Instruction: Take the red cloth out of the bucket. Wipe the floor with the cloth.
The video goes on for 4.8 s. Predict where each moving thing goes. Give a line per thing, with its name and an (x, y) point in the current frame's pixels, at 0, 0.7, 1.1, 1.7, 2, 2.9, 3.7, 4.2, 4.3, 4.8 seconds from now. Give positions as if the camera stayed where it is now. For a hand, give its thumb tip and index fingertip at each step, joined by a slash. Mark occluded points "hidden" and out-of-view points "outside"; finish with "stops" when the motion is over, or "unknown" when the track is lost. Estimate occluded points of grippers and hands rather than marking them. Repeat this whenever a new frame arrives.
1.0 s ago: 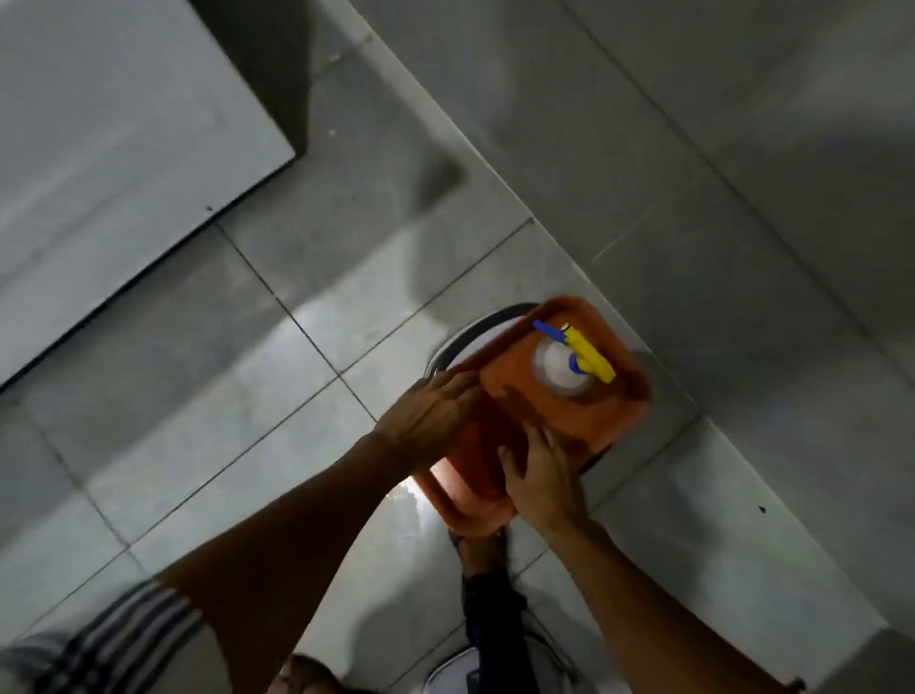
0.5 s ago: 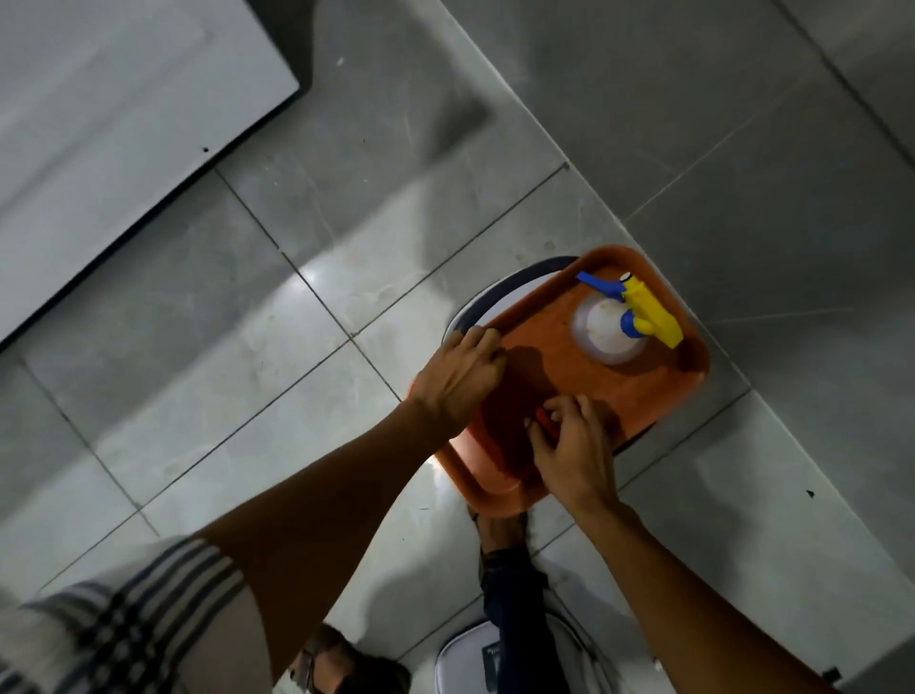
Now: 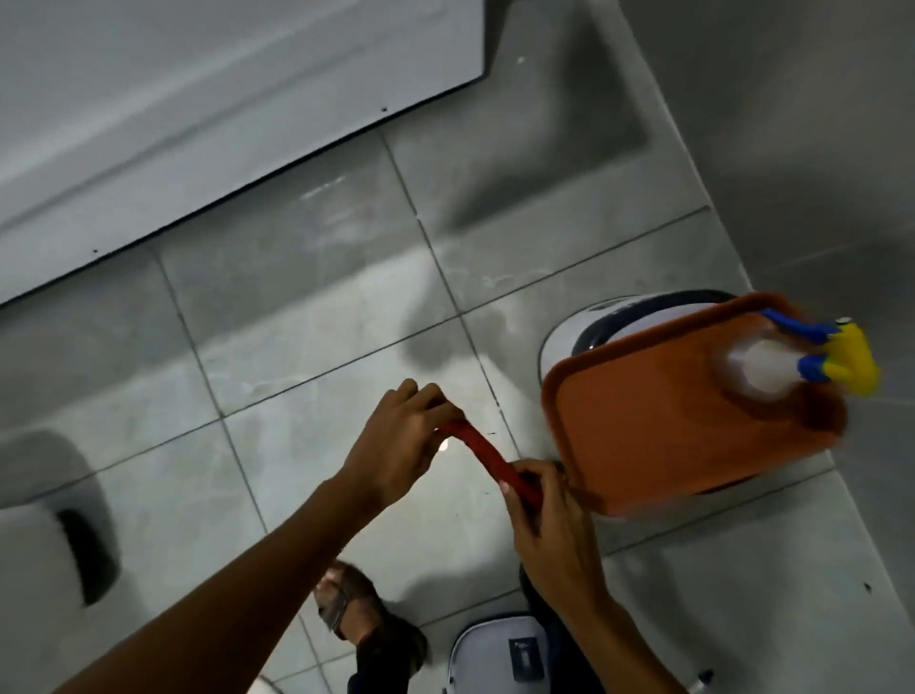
red cloth: (489, 456) (422, 466) (423, 466) (385, 510) (352, 453) (429, 487) (475, 497) (479, 485) (464, 489) (457, 472)
left hand: (451, 424)/(466, 410) (368, 449)/(358, 439) (325, 457)/(307, 437) (301, 492)/(281, 470) (296, 493)/(279, 470) (304, 492)/(285, 469) (306, 490)/(289, 465) (318, 487)/(289, 465) stops
right hand: (502, 493)/(512, 475) (457, 474)/(457, 452) (419, 467)/(399, 443) (372, 521)/(361, 491) (334, 457)/(340, 426) (414, 489)/(428, 457) (459, 497)/(472, 465) (465, 481)/(482, 452) (446, 488)/(459, 457) (445, 466)/(466, 441)

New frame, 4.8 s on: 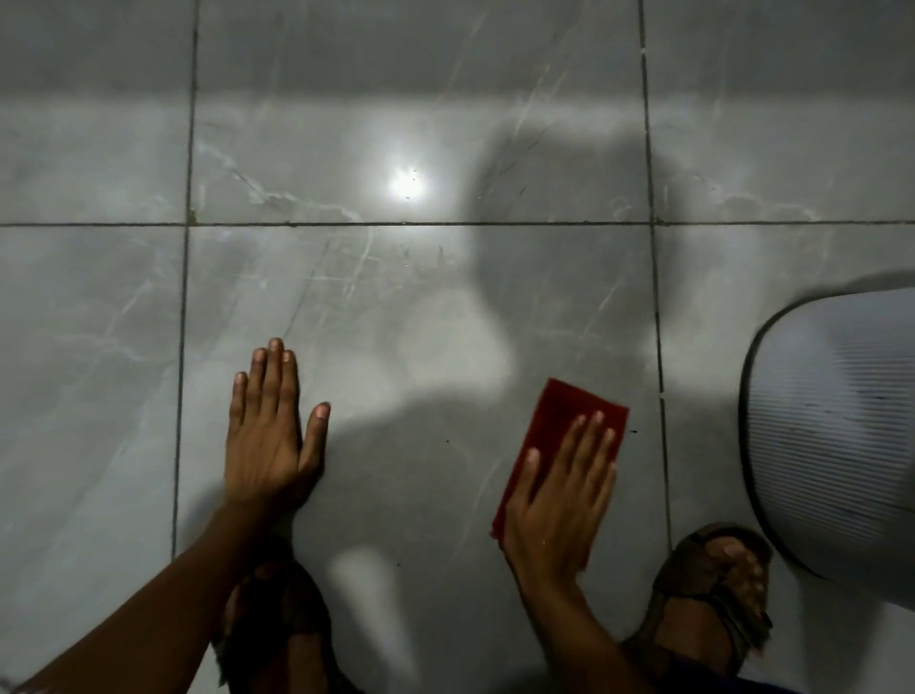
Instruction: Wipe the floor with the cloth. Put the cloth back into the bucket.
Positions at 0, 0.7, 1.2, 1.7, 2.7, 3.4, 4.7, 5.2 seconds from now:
red cloth: (560, 474) (515, 375) (464, 505) (576, 519) (442, 550) (566, 454) (530, 520) outside
left hand: (316, 404)/(279, 350) (306, 401)/(278, 348) (367, 399)/(344, 347) (367, 402)/(344, 349) (357, 398)/(347, 346) (356, 397)/(348, 344) (514, 442)/(522, 413) outside
right hand: (539, 455)/(592, 427) (489, 365)/(532, 321) (433, 503)/(459, 446) (551, 502)/(600, 467) (405, 549)/(436, 490) (545, 439)/(598, 405) (584, 532)/(579, 530) outside

